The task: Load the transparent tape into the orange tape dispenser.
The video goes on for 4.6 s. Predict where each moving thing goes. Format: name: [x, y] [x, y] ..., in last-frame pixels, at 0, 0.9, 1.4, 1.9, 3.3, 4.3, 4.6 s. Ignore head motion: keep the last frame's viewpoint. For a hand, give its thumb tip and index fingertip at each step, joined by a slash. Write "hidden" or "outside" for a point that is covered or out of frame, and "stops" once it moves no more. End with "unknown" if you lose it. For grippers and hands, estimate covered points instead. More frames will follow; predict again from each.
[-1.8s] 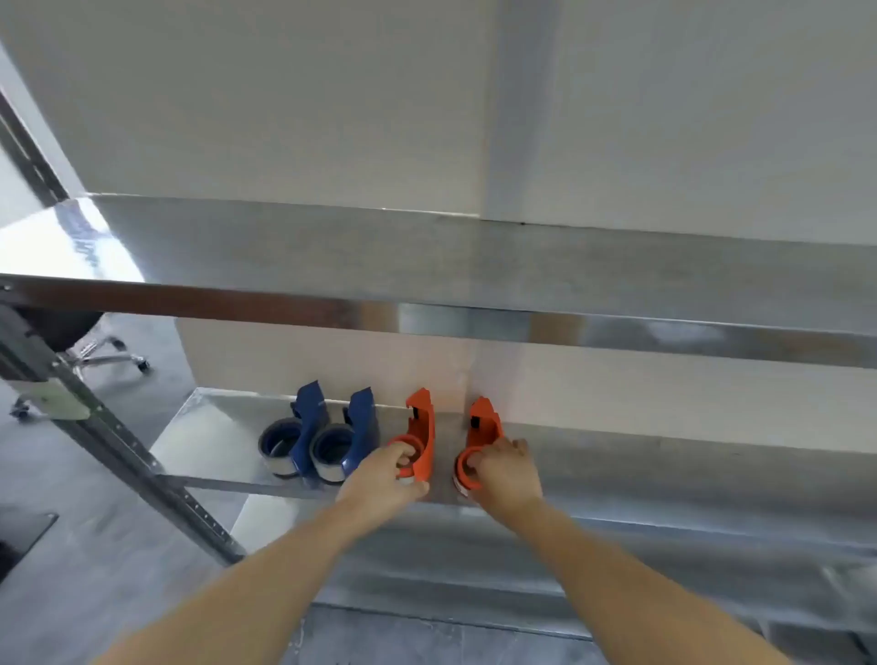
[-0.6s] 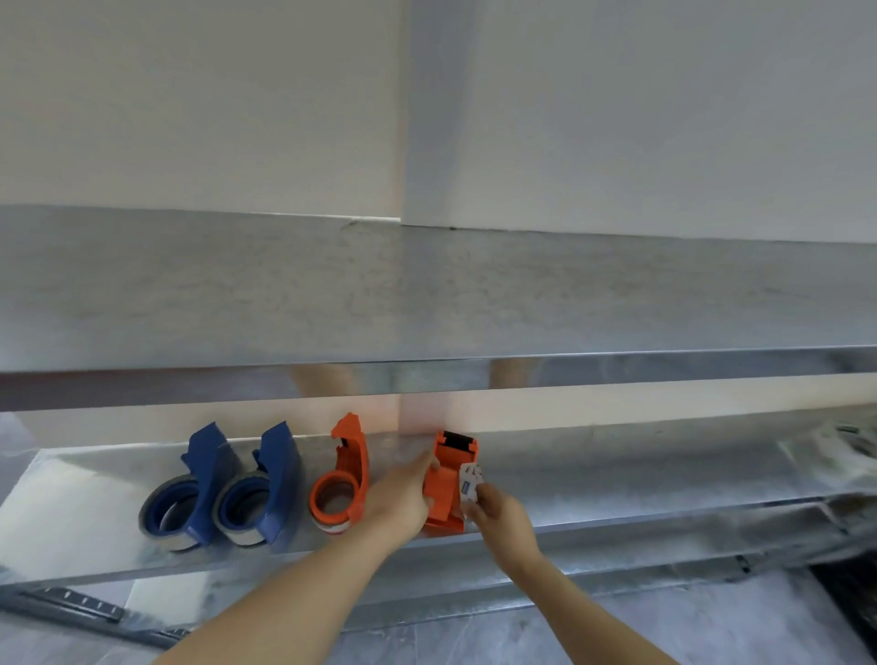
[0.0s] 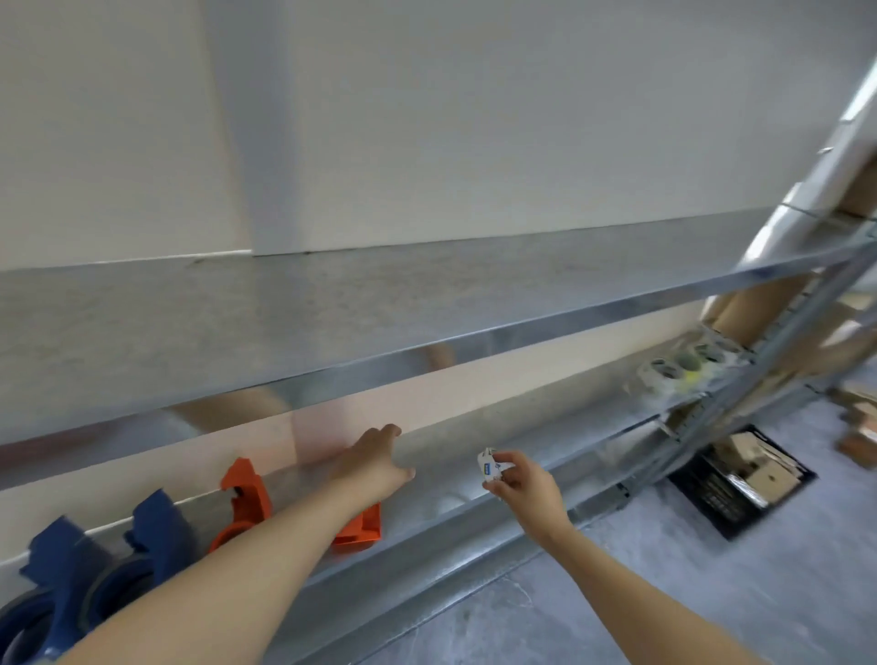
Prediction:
orange tape dispenser: [359, 525] [359, 525] [359, 525] [359, 525] [359, 525] [359, 525] [359, 499]
nearly empty tape core: [489, 466] [794, 428] [744, 380] [724, 361] hidden hidden hidden
transparent tape roll: [662, 377] [662, 377] [662, 377] [660, 373] [651, 465] [469, 490] [419, 490]
left hand: [415, 470]/[399, 430] [718, 440]/[690, 412] [690, 386]/[681, 374] [660, 378]/[658, 378] [663, 471]/[642, 468] [471, 490]/[428, 480] [385, 482]/[385, 489]
right hand: [487, 484]/[491, 464] [795, 438]/[795, 429] [748, 388]/[746, 381] [728, 370]/[730, 365] [679, 479]/[649, 470] [492, 503]/[488, 490] [441, 503]/[429, 489]

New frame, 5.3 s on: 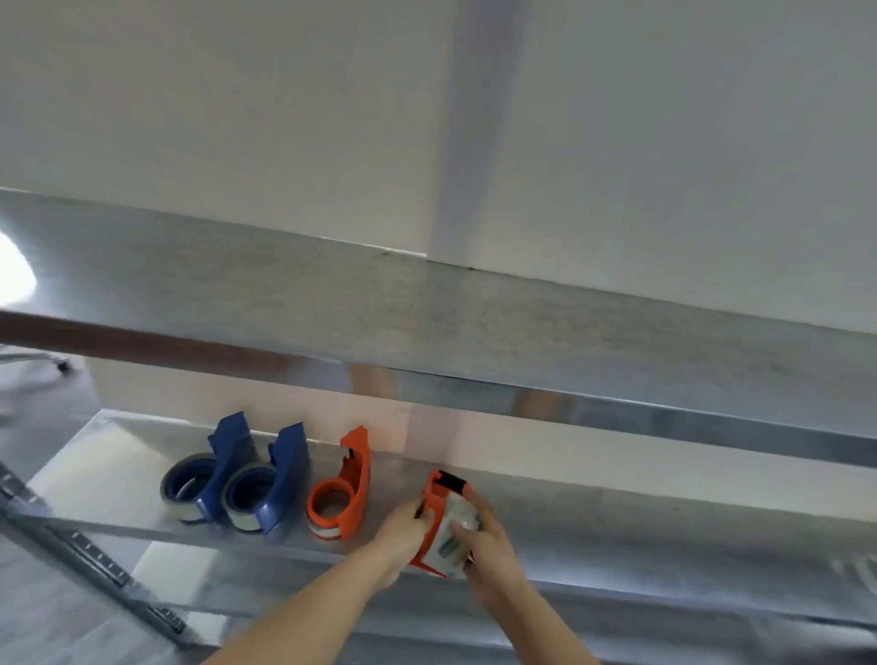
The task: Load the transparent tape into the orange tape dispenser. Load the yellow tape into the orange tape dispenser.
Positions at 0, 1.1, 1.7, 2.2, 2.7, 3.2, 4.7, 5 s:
orange tape dispenser: [438, 518] [431, 493] [454, 491] [454, 499] [429, 472] [433, 494] stops
nearly empty tape core: [327, 516] [327, 516] [327, 516] [327, 516] [327, 516] [327, 516] [323, 505] [358, 480]
transparent tape roll: [454, 533] [424, 501] [438, 535] [436, 544] [415, 506] [431, 511] [435, 517] [435, 517]
left hand: [435, 506]/[446, 507] [445, 521]/[436, 467] [460, 560]/[460, 514] [455, 577]/[461, 521] [433, 521]/[439, 515] [448, 502]/[446, 490] [276, 509]/[280, 501] [328, 488]/[336, 493]
right hand: [451, 522]/[457, 492] [471, 431]/[458, 438] [504, 420]/[487, 429] [476, 427]/[475, 429] [469, 425]/[436, 439] [441, 451]/[431, 461] [324, 518]/[324, 515] [344, 496]/[337, 507]

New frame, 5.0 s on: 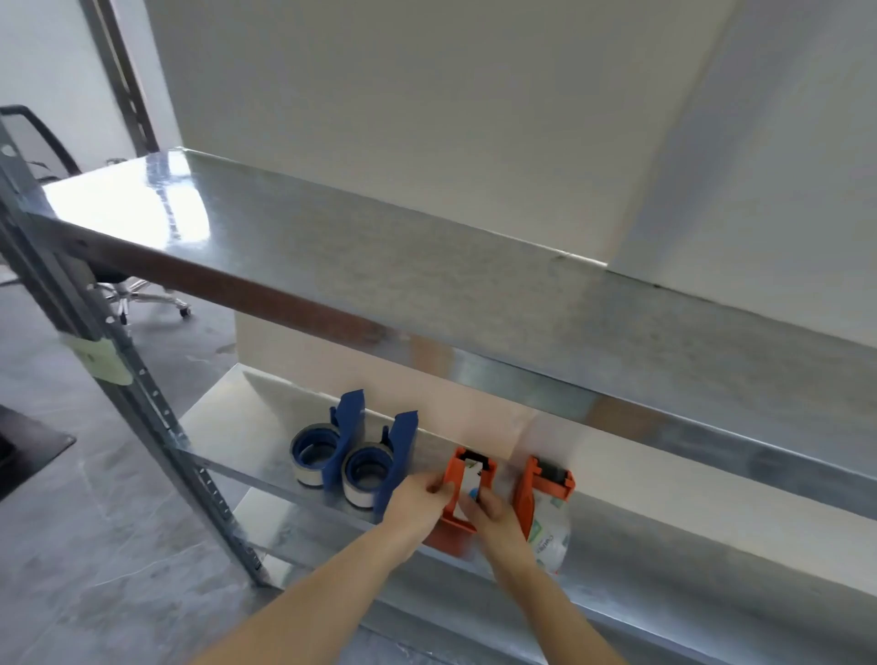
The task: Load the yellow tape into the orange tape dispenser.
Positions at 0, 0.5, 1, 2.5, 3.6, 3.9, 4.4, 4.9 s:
nearly empty tape core: [471, 483] [520, 474] [749, 608] outside outside outside hidden hidden
left hand: [448, 486]/[454, 493] [452, 492]/[452, 469] [623, 551]/[625, 521] outside outside outside outside outside
right hand: [462, 498]/[455, 508] [511, 483]/[525, 451] [742, 612]/[760, 570] outside outside outside outside outside

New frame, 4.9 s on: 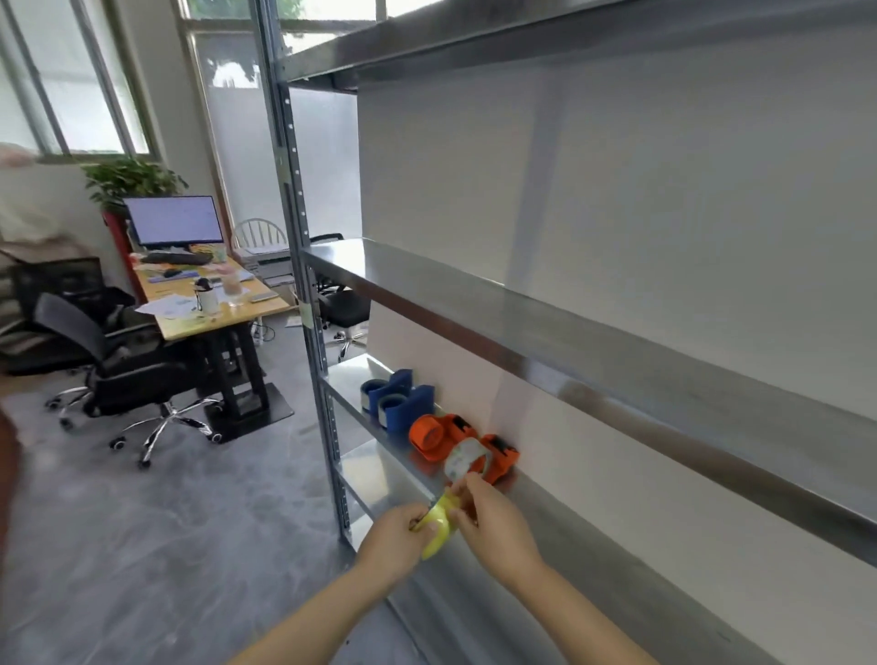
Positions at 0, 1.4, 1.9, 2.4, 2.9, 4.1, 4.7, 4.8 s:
orange tape dispenser: [438, 436] [435, 435] [434, 435] [434, 435] [439, 441] [421, 395] stops
yellow tape roll: [438, 524] [429, 406] [427, 418] [419, 417] [427, 399] [403, 383] [394, 391] [395, 390]
left hand: [433, 520]/[433, 535] [429, 421]/[430, 424] [425, 420]/[433, 414] [430, 414]/[437, 425] [422, 428]/[429, 431] [398, 382]/[413, 383] [391, 377]/[409, 387] [394, 376]/[409, 383]
right hand: [453, 513]/[452, 502] [450, 412]/[448, 413] [438, 442]/[448, 424] [437, 419]/[443, 413] [457, 396]/[451, 394] [439, 367]/[440, 377] [450, 368]/[448, 378] [452, 372]/[450, 376]

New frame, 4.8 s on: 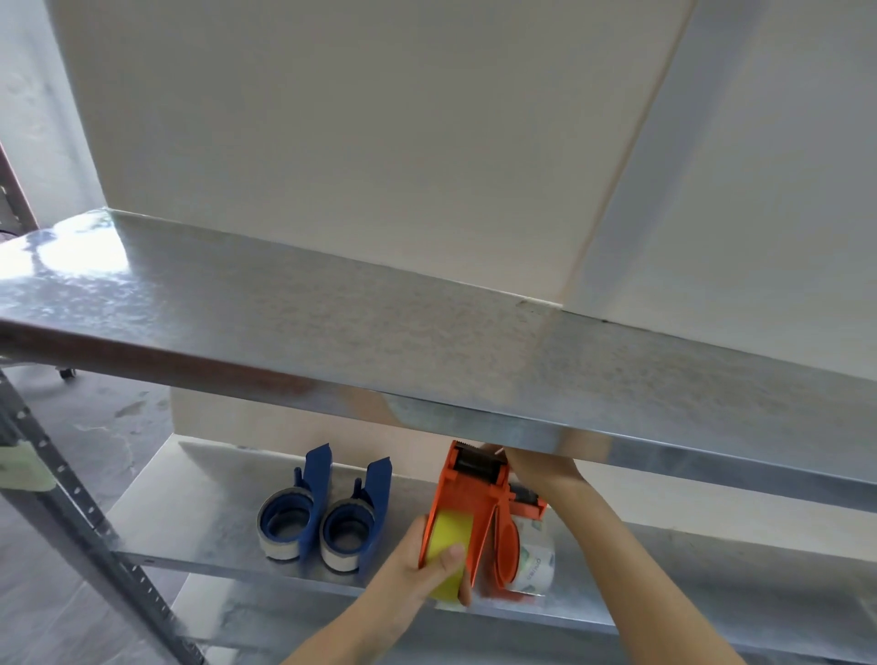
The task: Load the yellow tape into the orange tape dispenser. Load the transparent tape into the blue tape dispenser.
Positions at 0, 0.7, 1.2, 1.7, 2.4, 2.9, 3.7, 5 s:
orange tape dispenser: [466, 513] [440, 488] [442, 496] [445, 505] [454, 529] [455, 522] stops
blue tape dispenser: [359, 520] [359, 520] [359, 520] [359, 520] [359, 520] [368, 520] [391, 529] [371, 520]
whitish tape roll: [345, 539] [345, 539] [345, 539] [345, 539] [345, 539] [350, 538] [386, 515] [412, 520]
yellow tape roll: [447, 553] [412, 540] [421, 551] [445, 550] [459, 548] [462, 538] stops
left hand: [471, 546]/[468, 526] [433, 535]/[431, 527] [438, 533]/[444, 535] [454, 529]/[463, 520] [462, 539]/[472, 535] [350, 542]/[355, 528] [354, 525]/[362, 532] [361, 544]/[350, 552]
right hand: [496, 458]/[504, 469] [465, 440]/[462, 432] [485, 430]/[446, 447] [490, 491]/[476, 493] [461, 546]/[454, 549] [397, 537]/[409, 503] [380, 534]/[380, 520] [411, 522]/[418, 525]

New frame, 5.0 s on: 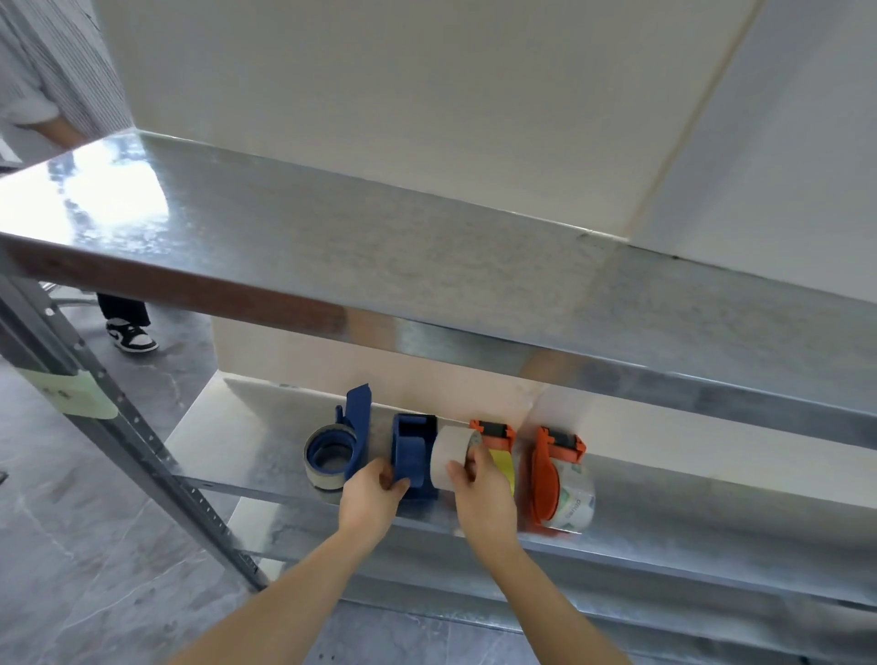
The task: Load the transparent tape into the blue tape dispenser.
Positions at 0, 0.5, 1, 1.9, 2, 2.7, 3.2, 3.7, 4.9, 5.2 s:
blue tape dispenser: [414, 457] [427, 474] [430, 464] stops
whitish tape roll: [454, 458] [549, 469] [851, 625] outside outside outside outside outside hidden hidden
left hand: [404, 479]/[394, 485] [464, 449]/[461, 424] [748, 578]/[735, 529] outside outside outside outside outside outside outside
right hand: [454, 461]/[461, 464] [566, 468]/[573, 431] outside outside outside outside outside outside outside/[861, 625] [722, 588]/[710, 576]

